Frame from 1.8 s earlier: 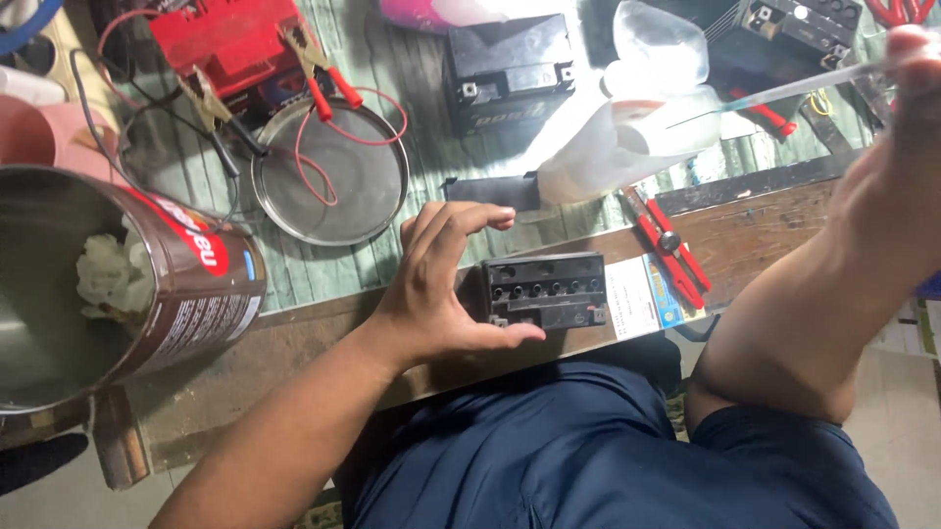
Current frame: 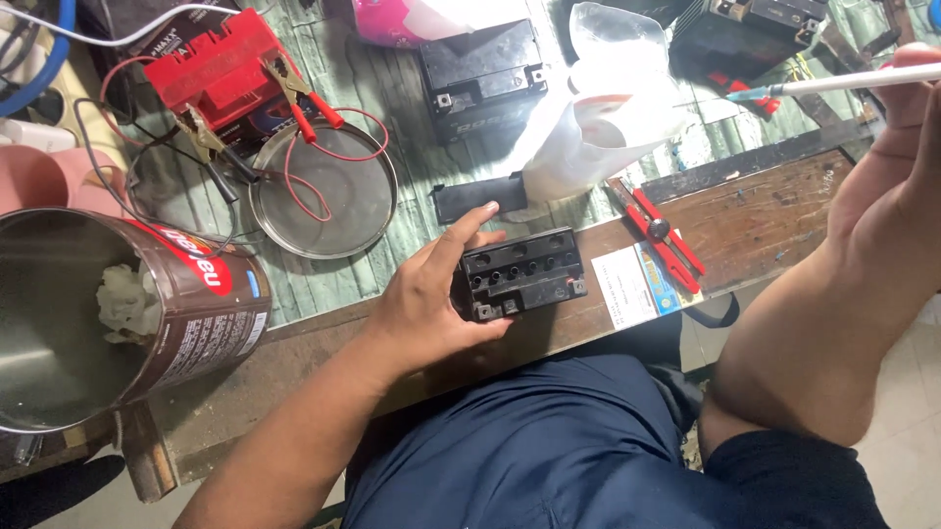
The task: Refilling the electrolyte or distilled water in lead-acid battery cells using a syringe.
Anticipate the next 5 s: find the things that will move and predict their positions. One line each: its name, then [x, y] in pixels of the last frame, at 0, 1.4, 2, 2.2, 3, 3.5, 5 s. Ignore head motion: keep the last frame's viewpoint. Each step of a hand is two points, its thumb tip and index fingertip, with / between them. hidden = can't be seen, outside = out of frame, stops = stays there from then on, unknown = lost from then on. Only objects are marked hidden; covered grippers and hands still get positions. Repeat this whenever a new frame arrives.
thin clear syringe with white plunger: [860, 79] [685, 95] [647, 62] [642, 64] [645, 62] [650, 60] [667, 53]
left hand: [503, 327]/[490, 210] [668, 54]/outside [640, 77]/outside [633, 76]/outside [641, 78]/[649, 14] [641, 81]/[649, 19] [641, 81]/[649, 34]
right hand: outside [751, 109]/[736, 74] [674, 64]/[661, 63] [674, 70]/[651, 68] [674, 65]/[672, 63] [680, 60]/[677, 54] [716, 53]/[696, 33]

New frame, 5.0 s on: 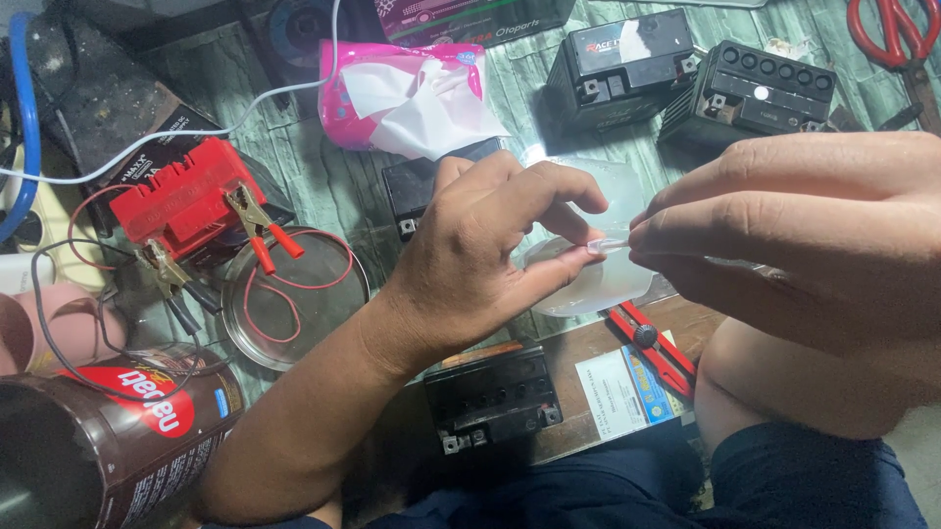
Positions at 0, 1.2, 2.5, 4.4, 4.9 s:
thin clear syringe with white plunger: [612, 244] [619, 244] [608, 230] [739, 222] [594, 489]
left hand: [594, 249]/[594, 215] [593, 253]/[594, 219] [590, 246]/[572, 204] [624, 331]/[591, 258] unknown
right hand: [657, 267]/[635, 243] [672, 268]/[674, 227] [589, 272]/[605, 154] [718, 229]/[759, 205] [582, 431]/outside

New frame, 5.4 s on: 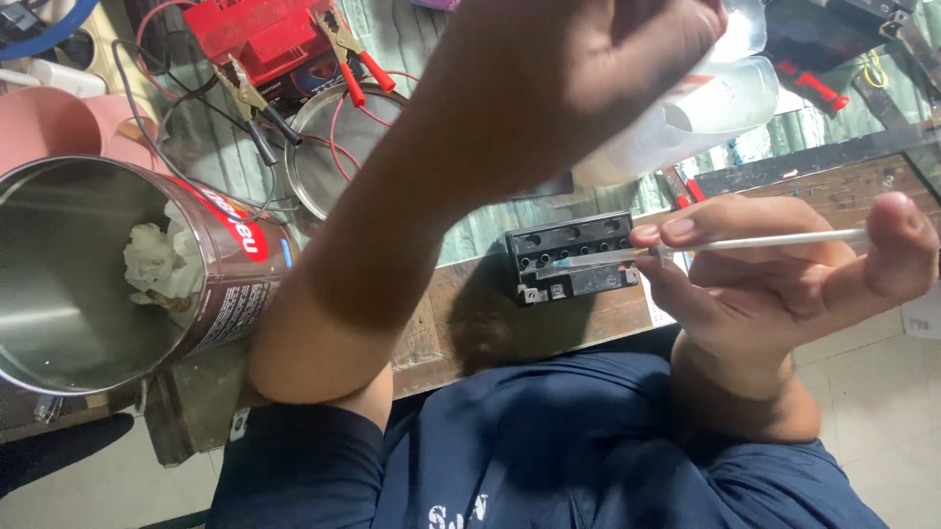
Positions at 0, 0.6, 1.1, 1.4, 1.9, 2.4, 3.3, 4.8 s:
thin clear syringe with white plunger: [684, 248] [674, 242] [658, 237] [655, 239] [654, 239] [654, 238] [644, 236] [627, 241]
left hand: [705, 18]/[635, 46] [540, 315]/[506, 192] [530, 302]/[540, 222] stops
right hand: [637, 244]/[877, 210] [618, 241]/[841, 210] [612, 241]/[797, 197] [613, 242]/[804, 198] [623, 249]/[807, 197] [630, 245]/[784, 203] [635, 241]/[752, 203] [629, 243]/[710, 218]

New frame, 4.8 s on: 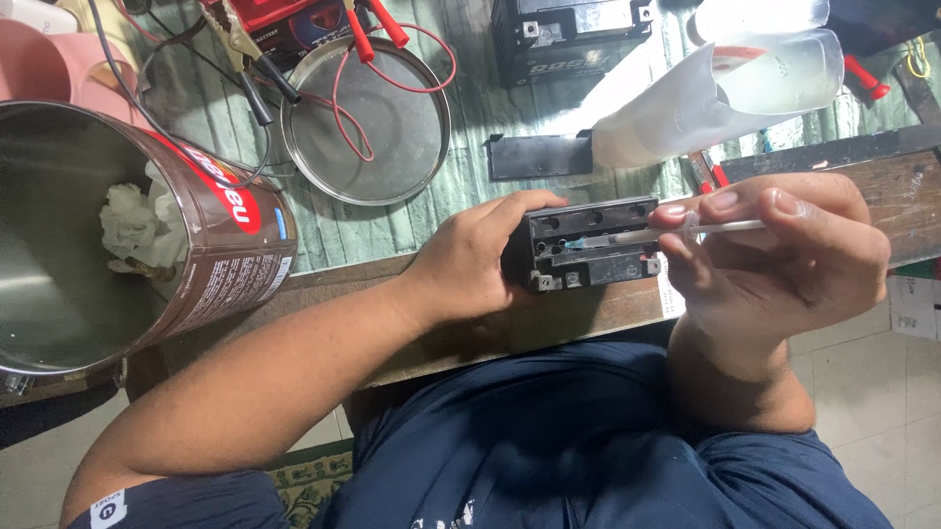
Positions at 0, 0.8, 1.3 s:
thin clear syringe with white plunger: [670, 232] [650, 236] [632, 240]
right hand: [671, 235]/[773, 211] [658, 239]/[730, 220] [642, 238]/[693, 221]

